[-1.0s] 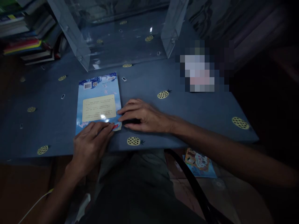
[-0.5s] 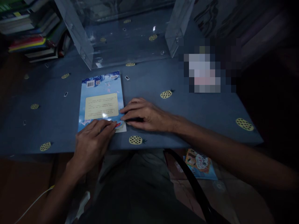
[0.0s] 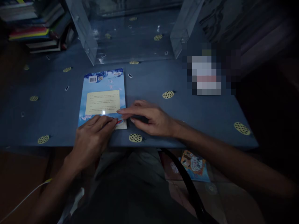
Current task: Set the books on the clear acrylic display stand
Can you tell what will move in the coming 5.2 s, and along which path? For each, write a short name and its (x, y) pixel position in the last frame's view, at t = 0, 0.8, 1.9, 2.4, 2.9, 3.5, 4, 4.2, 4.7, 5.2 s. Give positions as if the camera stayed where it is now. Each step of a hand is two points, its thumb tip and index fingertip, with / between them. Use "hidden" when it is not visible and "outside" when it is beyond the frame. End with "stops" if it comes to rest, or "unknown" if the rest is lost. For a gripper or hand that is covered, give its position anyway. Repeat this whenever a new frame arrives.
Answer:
blue fairy tale book: (103, 100) (101, 101) (97, 99) hidden (106, 101) (107, 106) (110, 106) (109, 106) (94, 89) (92, 93)
left hand: (113, 126)/(119, 122) (93, 117)/(94, 108) (66, 104)/(79, 96) unknown
right hand: (132, 118)/(113, 114) (132, 134)/(120, 131) (132, 129)/(124, 121) unknown

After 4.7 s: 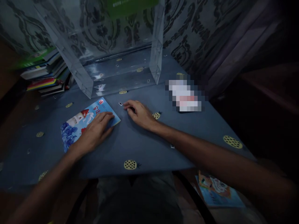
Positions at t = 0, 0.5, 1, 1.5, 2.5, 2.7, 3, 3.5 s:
blue fairy tale book: (89, 123) (88, 126) (89, 125) (87, 126) (101, 124) (100, 124) (99, 124) (97, 123)
left hand: (112, 126)/(116, 118) (114, 121)/(113, 121) (111, 120)/(112, 123) (113, 125)/(115, 122) (83, 136)/(82, 135) (100, 147)/(100, 136) (108, 152)/(111, 141) (102, 146)/(108, 144)
right hand: (128, 109)/(122, 106) (126, 112)/(119, 109) (125, 112)/(118, 109) (120, 118)/(114, 116) (121, 101)/(117, 104) (122, 101)/(117, 104) (122, 103)/(116, 104) (118, 118)/(107, 117)

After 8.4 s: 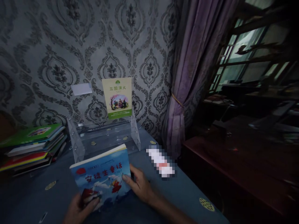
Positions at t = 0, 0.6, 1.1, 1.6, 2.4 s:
blue fairy tale book: (104, 180) (109, 176) (116, 126) (115, 79) (116, 83)
left hand: (101, 195)/(97, 197) (98, 194)/(94, 201) (103, 142)/(96, 147) (106, 96)/(103, 91) (110, 96)/(108, 96)
right hand: (123, 175)/(120, 175) (126, 180)/(123, 177) (131, 135)/(130, 131) (127, 87)/(126, 84) (126, 91)/(125, 88)

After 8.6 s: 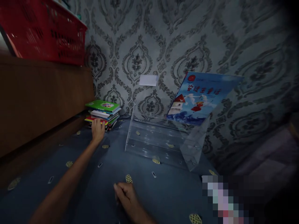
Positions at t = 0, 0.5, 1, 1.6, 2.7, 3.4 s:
bright green book: (103, 105) (103, 105) (103, 105) (102, 110) (95, 138) (95, 161)
left hand: (103, 121)/(103, 120) (111, 111)/(111, 105) (108, 109)/(111, 108) (99, 118)/(105, 111) (94, 152)/(101, 146) (96, 179)/(104, 169)
right hand: (115, 184)/(118, 202) (114, 185)/(119, 202) (115, 182)/(119, 201) (114, 182)/(119, 199) (113, 188)/(115, 200) (138, 195)/(136, 208)

